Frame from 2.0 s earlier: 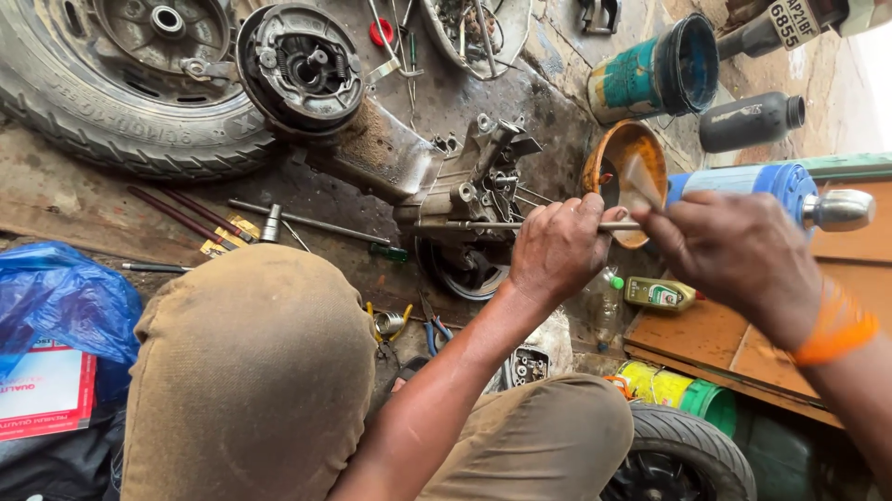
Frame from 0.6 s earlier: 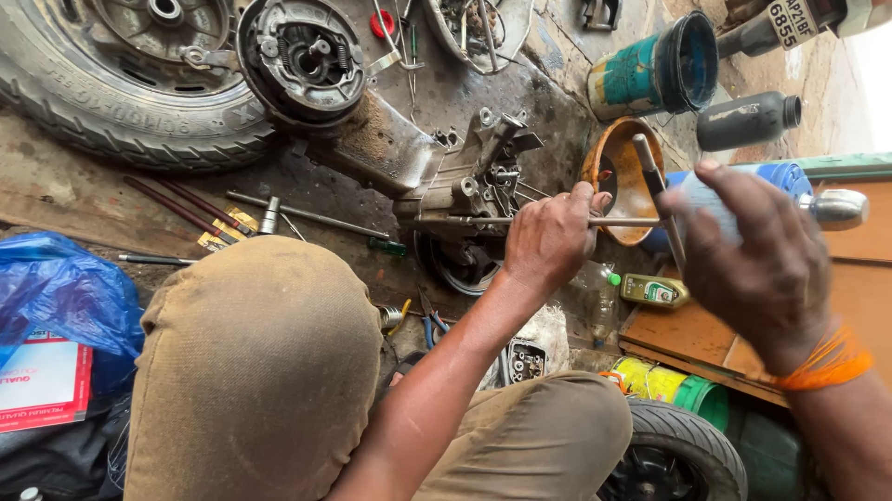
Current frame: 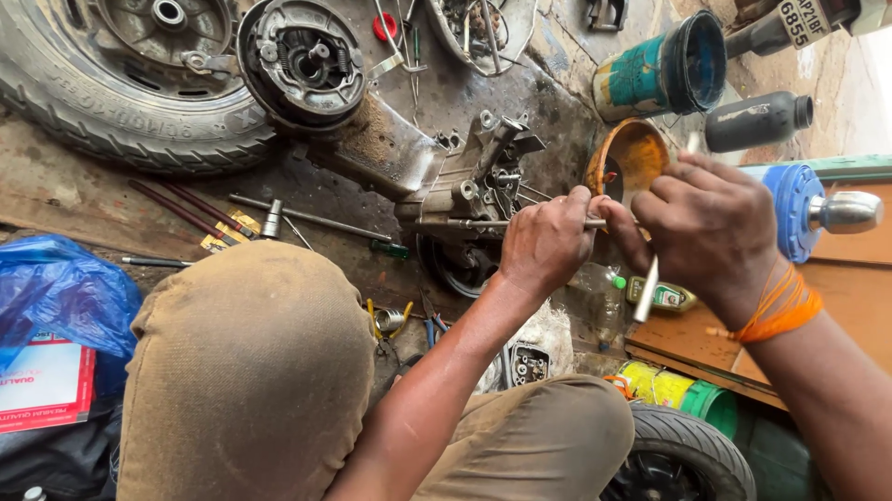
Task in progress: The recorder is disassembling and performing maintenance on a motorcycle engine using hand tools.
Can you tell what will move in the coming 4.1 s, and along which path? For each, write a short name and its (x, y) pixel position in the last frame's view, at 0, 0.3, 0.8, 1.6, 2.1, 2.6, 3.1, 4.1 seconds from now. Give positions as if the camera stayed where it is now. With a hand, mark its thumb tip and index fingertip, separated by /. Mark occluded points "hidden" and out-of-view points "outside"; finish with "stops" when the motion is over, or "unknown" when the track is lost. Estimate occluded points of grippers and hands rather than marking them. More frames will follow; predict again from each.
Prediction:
metal T-handle socket wrench: (585, 223) (586, 228) (595, 232) (729, 193) (677, 159) (661, 161) (650, 178) (672, 193)
left hand: (599, 203)/(580, 208) (601, 200)/(579, 212) (613, 212)/(591, 216) (669, 214)/(658, 209) (638, 177)/(638, 170) (621, 178)/(615, 171) (621, 192)/(605, 185) (635, 212)/(659, 161)
right hand: (606, 204)/(654, 220) (620, 195)/(656, 233) (645, 204)/(674, 220) (826, 172)/(789, 149) (734, 152)/(717, 129) (725, 165)/(700, 140) (720, 149)/(686, 143) (707, 136)/(668, 162)

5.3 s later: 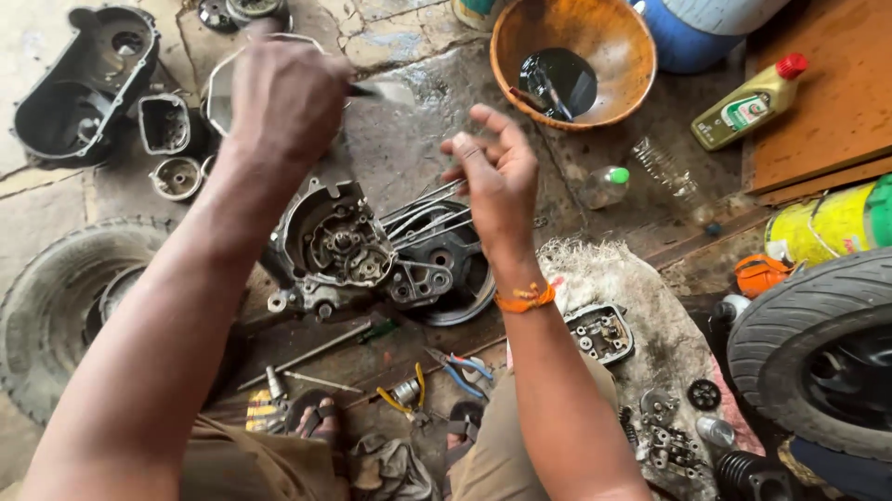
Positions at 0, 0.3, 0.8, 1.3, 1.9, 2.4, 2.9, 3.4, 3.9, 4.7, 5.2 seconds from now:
metal T-handle socket wrench: (318, 111) (289, 128) (287, 125) (324, 150) (299, 133) (323, 142) (317, 158) (381, 139) (333, 111) (359, 147) (303, 145)
left hand: (364, 89)/(351, 100) (257, 82)/(276, 88) (293, 57)/(305, 78) (300, 108)/(348, 111) (268, 63)/(285, 60) (288, 94)/(338, 104) (308, 112)/(330, 94) (360, 123)/(367, 96) (320, 37)/(331, 62) (428, 113)/(402, 125) (224, 44)/(267, 71)
right hand: (460, 137)/(472, 109) (485, 122)/(494, 98) (485, 123)/(491, 101) (500, 120)/(507, 98) (516, 112)/(512, 99) (506, 111)/(494, 104) (453, 135)/(426, 138) (458, 147)/(439, 141) (433, 130)/(421, 130) (476, 136)/(454, 127) (479, 129)/(468, 125)

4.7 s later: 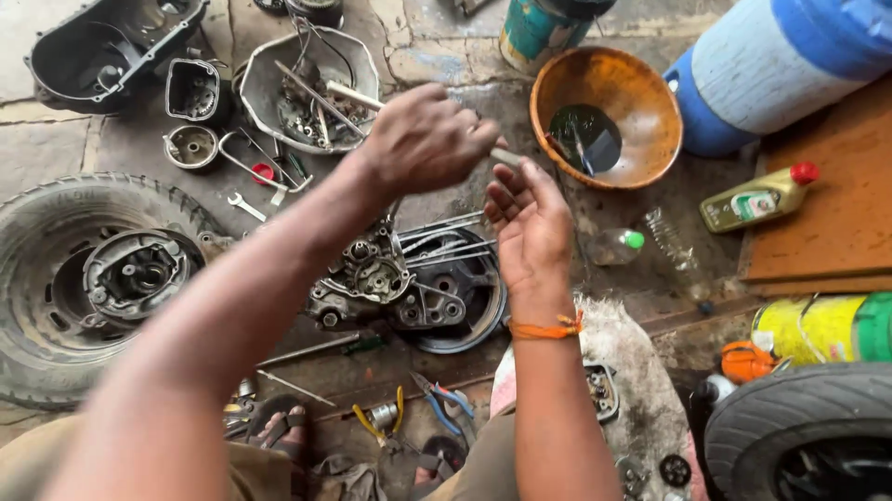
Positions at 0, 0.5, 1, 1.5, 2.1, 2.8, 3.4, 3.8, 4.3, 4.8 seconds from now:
metal T-handle socket wrench: (415, 153) (363, 140) (389, 135) (430, 137) (395, 130) (428, 129) (431, 138) (451, 144) (444, 150) (447, 157)
left hand: (490, 135)/(461, 141) (316, 28)/(349, 62) (392, 49)/(386, 77) (512, 85)/(492, 100) (413, 7)/(410, 48) (296, 15)/(333, 43) (432, 126)/(453, 157) (449, 124)/(459, 166) (430, 130)/(439, 180) (425, 124)/(445, 147)
right hand: (534, 167)/(512, 153) (538, 161)/(525, 154) (522, 137)/(484, 116) (414, 104)/(498, 84) (401, 142)/(415, 168) (409, 72)/(463, 126) (422, 118)/(397, 88) (456, 106)/(486, 121) (456, 101)/(469, 127) (449, 114)/(471, 96)

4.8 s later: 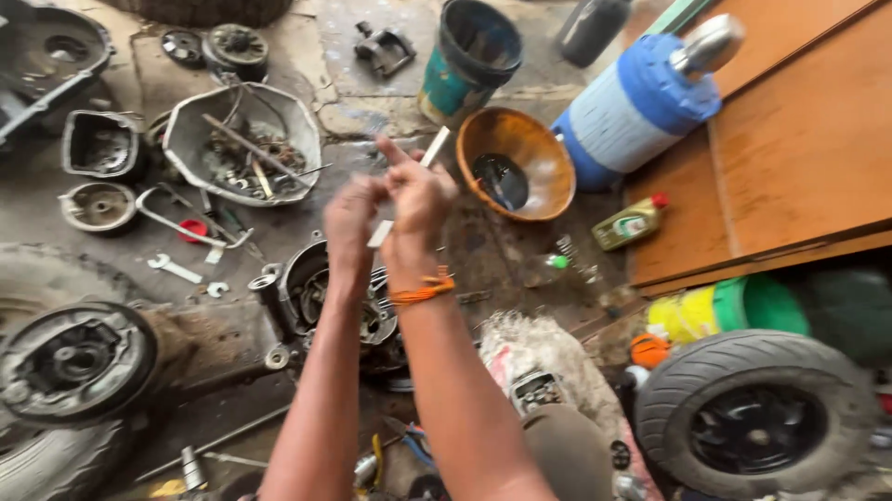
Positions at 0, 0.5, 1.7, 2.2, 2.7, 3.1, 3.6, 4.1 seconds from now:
metal T-handle socket wrench: (397, 209) (382, 180) (379, 189) (382, 198) (366, 198) (361, 197) (366, 191) (367, 208)
left hand: (375, 181)/(392, 199) (328, 132)/(358, 163) (374, 74)/(360, 102) (437, 109)/(395, 121) (404, 167)/(342, 153) (424, 172)/(354, 197) (383, 154)/(342, 194) (391, 146)/(349, 183)
right hand: (396, 171)/(414, 156) (407, 135)/(406, 143) (398, 171)/(409, 202) (377, 191)/(392, 156) (385, 142)/(369, 164) (365, 177)/(362, 151) (363, 157)/(380, 167) (380, 153)/(393, 171)

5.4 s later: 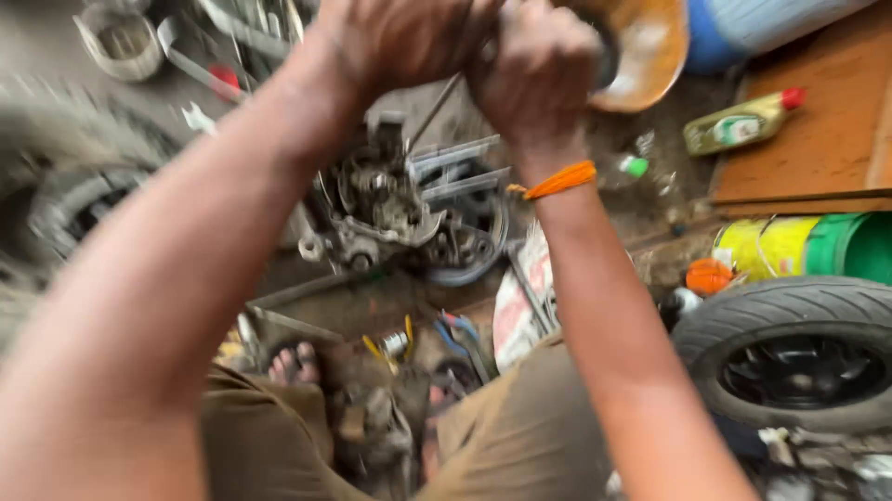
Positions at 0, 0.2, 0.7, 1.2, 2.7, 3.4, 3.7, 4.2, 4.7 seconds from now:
metal T-handle socket wrench: (457, 77) (452, 73) (450, 98) (449, 82) (379, 271) (321, 331) (317, 324) (327, 325) (362, 302)
right hand: (476, 25)/(501, 43) (463, 35)/(486, 28) (473, 34)/(482, 45) outside/(495, 6) (339, 304)/(328, 280) (282, 278)/(227, 275) (274, 268)/(284, 266) (296, 267)/(329, 258) (345, 259)/(372, 252)

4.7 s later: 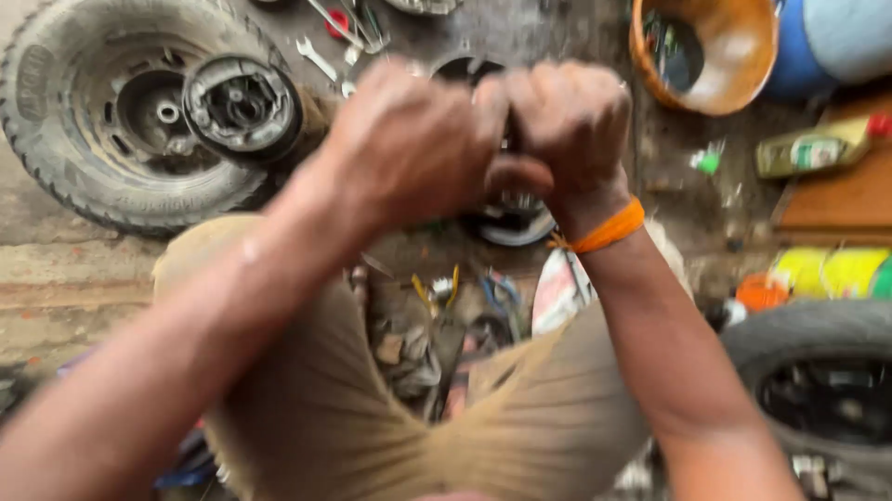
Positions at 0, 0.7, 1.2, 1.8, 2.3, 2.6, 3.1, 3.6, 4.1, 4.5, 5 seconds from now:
metal T-handle socket wrench: (495, 139) (556, 50) outside outside outside outside outside outside outside outside outside
left hand: (544, 168)/(457, 117) (510, 83)/(523, 64) (484, 21)/(477, 26) (467, 43)/(458, 37) (472, 39)/(465, 28) (468, 46)/(459, 38) (469, 18)/(462, 23) (480, 29)/(467, 24) (479, 30)/(471, 17) (475, 32)/(469, 18) (473, 34)/(474, 17)
right hand: (485, 100)/(512, 99) outside outside outside outside outside outside outside outside outside outside

